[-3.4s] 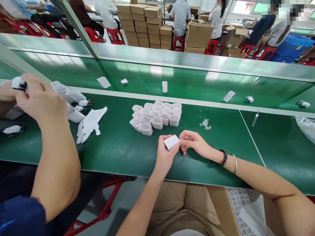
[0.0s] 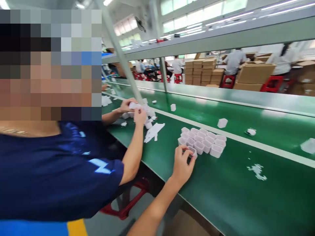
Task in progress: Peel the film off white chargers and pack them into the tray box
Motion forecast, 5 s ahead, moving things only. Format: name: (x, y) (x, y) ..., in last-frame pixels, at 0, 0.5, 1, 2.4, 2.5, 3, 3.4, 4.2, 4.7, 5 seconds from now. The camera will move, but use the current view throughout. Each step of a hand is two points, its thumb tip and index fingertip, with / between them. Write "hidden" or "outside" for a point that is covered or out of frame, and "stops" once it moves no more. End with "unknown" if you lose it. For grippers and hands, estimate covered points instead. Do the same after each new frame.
white charger shell: (191, 153) (190, 154) (193, 155) (198, 159) (199, 159) (208, 160) (215, 163) (216, 165) (218, 165) (219, 164)
left hand: (192, 156)/(193, 155) (192, 157)/(193, 157) (196, 158)/(195, 155) (203, 163)/(201, 157) (203, 163)/(200, 158) (214, 163)/(207, 156) (221, 162)/(212, 166) (224, 166)/(209, 165) (226, 166)/(212, 164) (226, 165)/(212, 163)

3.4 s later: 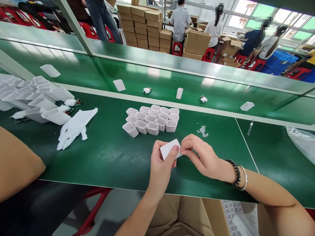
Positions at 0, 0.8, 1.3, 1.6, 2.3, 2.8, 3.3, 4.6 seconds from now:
white charger shell: (170, 150) hidden hidden hidden (249, 133) (235, 122) (230, 127) hidden
left hand: (177, 144)/(169, 150) (179, 149)/(165, 152) (182, 149)/(167, 152) (182, 148)/(167, 151) (200, 127)/(182, 125) (210, 121)/(192, 118) (203, 136)/(198, 122) (201, 162)/(194, 140)
right hand: (185, 151)/(182, 157) (191, 155)/(185, 159) (194, 157)/(187, 160) (191, 154)/(188, 157) (208, 134)/(205, 138) (212, 126)/(214, 127) (205, 133)/(207, 139) (211, 162)/(209, 169)

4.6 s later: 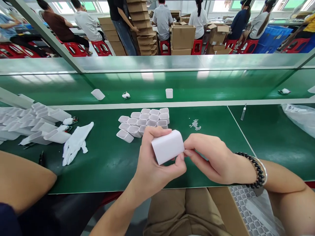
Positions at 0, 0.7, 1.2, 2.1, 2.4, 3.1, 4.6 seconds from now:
white charger shell: hidden (164, 145) (212, 88) (206, 88) stops
white charger shell: (125, 136) (125, 136) (125, 136) (131, 148) (150, 166) (160, 157) (169, 160)
left hand: (182, 154)/(169, 135) (177, 143)/(167, 135) (131, 142)/(122, 137) (133, 144)/(130, 145) (158, 169)/(153, 153) (163, 168)/(165, 146) (192, 172)/(166, 151)
right hand: (188, 153)/(186, 159) (180, 145)/(169, 135) (206, 92)/(209, 90) (198, 119)/(198, 120) (199, 117)/(198, 120) (192, 123)/(193, 128) (191, 156)/(187, 160)

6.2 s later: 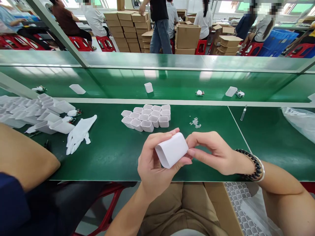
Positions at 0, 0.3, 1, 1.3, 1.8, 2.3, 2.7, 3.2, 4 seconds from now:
white charger shell: (172, 150) (172, 152) (178, 151) (180, 153) (170, 142) (175, 146) (185, 140) (200, 113) (214, 89)
white charger shell: (127, 122) (127, 122) (127, 122) (127, 122) (127, 122) (127, 122) (127, 122) (127, 122) (149, 139)
left hand: (194, 165)/(174, 138) (192, 166)/(173, 140) (193, 168)/(171, 141) (194, 170)/(173, 143) (178, 152)/(168, 132) (184, 151)/(173, 139) (178, 148)/(167, 129) (135, 133)/(131, 126) (146, 135)/(144, 135)
right hand: (188, 152)/(191, 159) (188, 152)/(190, 160) (186, 156)/(193, 161) (186, 159)/(195, 163) (179, 155)/(182, 145) (184, 151)/(174, 136) (187, 140)/(180, 133) unknown

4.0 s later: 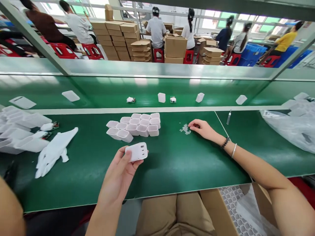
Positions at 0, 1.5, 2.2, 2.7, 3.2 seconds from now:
white charger shell: (136, 152) (157, 153) (172, 150) (177, 151) (179, 151)
left hand: (132, 148)/(131, 147) (159, 151)/(155, 146) (180, 152)/(169, 146) (187, 152)/(174, 146) (190, 155)/(175, 147)
right hand: (191, 127)/(189, 127) (192, 129)/(193, 130) (190, 131)/(189, 135) (192, 147)/(188, 150) (196, 148)/(191, 151)

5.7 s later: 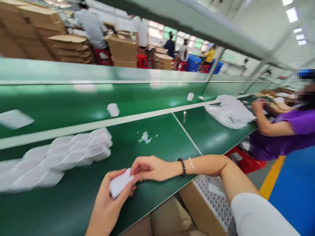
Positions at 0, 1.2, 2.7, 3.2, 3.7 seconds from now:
white charger shell: (121, 183) outside outside outside outside
left hand: (138, 179)/(128, 175) outside outside outside/(124, 229) outside
right hand: (132, 185)/(132, 176) outside unknown

